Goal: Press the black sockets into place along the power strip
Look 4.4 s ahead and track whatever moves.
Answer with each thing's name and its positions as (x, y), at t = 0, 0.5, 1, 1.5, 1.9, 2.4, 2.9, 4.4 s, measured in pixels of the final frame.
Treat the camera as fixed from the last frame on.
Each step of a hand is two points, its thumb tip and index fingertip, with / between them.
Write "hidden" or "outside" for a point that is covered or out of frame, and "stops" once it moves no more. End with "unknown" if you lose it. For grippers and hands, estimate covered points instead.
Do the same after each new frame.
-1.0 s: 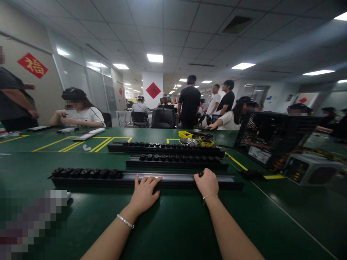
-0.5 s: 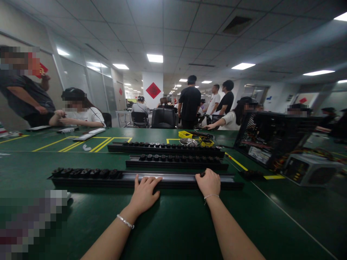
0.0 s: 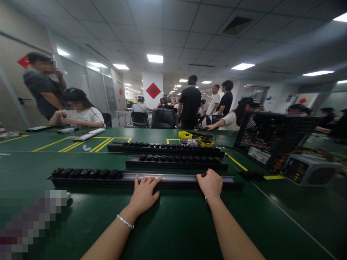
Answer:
black socket module: (204, 175) (205, 175) (206, 175) (208, 175) (209, 175) (209, 175) (210, 175) (216, 175)
right hand: (202, 174)/(205, 176) (203, 174)/(205, 176) (203, 174)/(206, 177) (204, 175)/(207, 177) (205, 175)/(208, 177) (206, 175)/(208, 177) (207, 175)/(209, 177) (212, 175)/(215, 176)

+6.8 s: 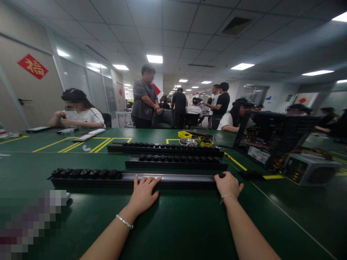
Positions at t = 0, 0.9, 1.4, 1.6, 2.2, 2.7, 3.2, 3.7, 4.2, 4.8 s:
black socket module: (222, 176) (224, 175) (225, 176) (225, 176) (228, 177) (231, 177) (232, 177) (233, 177) (235, 177) (238, 177)
right hand: (218, 175)/(221, 175) (220, 175)/(223, 175) (221, 176)/(223, 176) (220, 175)/(223, 176) (222, 174)/(226, 174) (225, 174)/(228, 176) (226, 175)/(231, 176) (227, 175)/(232, 175) (228, 175)/(233, 175) (231, 175)/(235, 175)

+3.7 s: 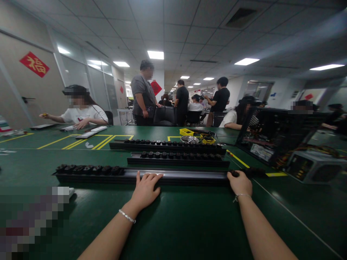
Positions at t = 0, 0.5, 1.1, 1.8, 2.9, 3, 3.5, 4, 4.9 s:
black socket module: (235, 174) (237, 174) (240, 175) (244, 175) (273, 182) (276, 183) (277, 183) (276, 184) (275, 187)
right hand: (229, 172)/(234, 173) (230, 172)/(235, 172) (234, 172)/(238, 172) (237, 172)/(241, 173) unknown

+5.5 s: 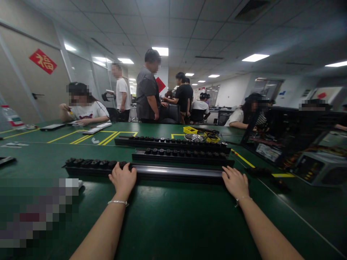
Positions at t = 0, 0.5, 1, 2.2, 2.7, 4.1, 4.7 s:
black socket module: (129, 167) (130, 166) (132, 165) (134, 165) (135, 166) (137, 165) (138, 166)
left hand: (132, 168)/(129, 164) (133, 168)/(132, 164) (135, 168)/(134, 164) (138, 168)/(137, 164) (139, 168)/(137, 164) (141, 169)/(140, 164) (141, 169)/(142, 165)

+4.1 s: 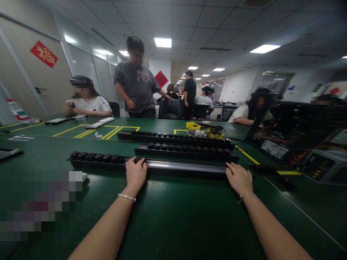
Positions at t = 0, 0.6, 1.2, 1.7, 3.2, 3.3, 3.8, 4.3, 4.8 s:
black socket module: (140, 160) (141, 160) (144, 161) (146, 162) (153, 162) (154, 162) (156, 162) (158, 163) (160, 162)
left hand: (144, 163)/(143, 159) (144, 163)/(145, 159) (147, 164)/(149, 161) (146, 164)/(142, 161) (152, 165)/(150, 162) (152, 165)/(150, 162) (154, 165)/(152, 162) (155, 166)/(154, 162) (156, 166)/(155, 162)

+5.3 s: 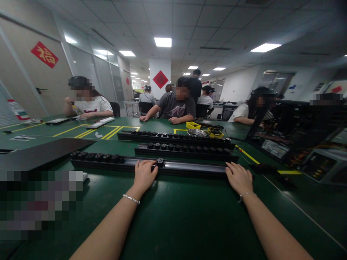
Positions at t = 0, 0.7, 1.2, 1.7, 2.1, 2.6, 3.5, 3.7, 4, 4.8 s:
black socket module: (160, 162) (163, 163) (163, 163) (164, 163) (166, 163) (167, 163) (169, 163) stops
left hand: (156, 167)/(157, 162) (158, 168)/(158, 162) (159, 170)/(159, 163) (160, 171)/(160, 163) (160, 172)/(161, 163) (161, 173)/(163, 164) (162, 175)/(165, 164) (162, 175)/(165, 164) (162, 174)/(165, 165) (162, 174)/(166, 167)

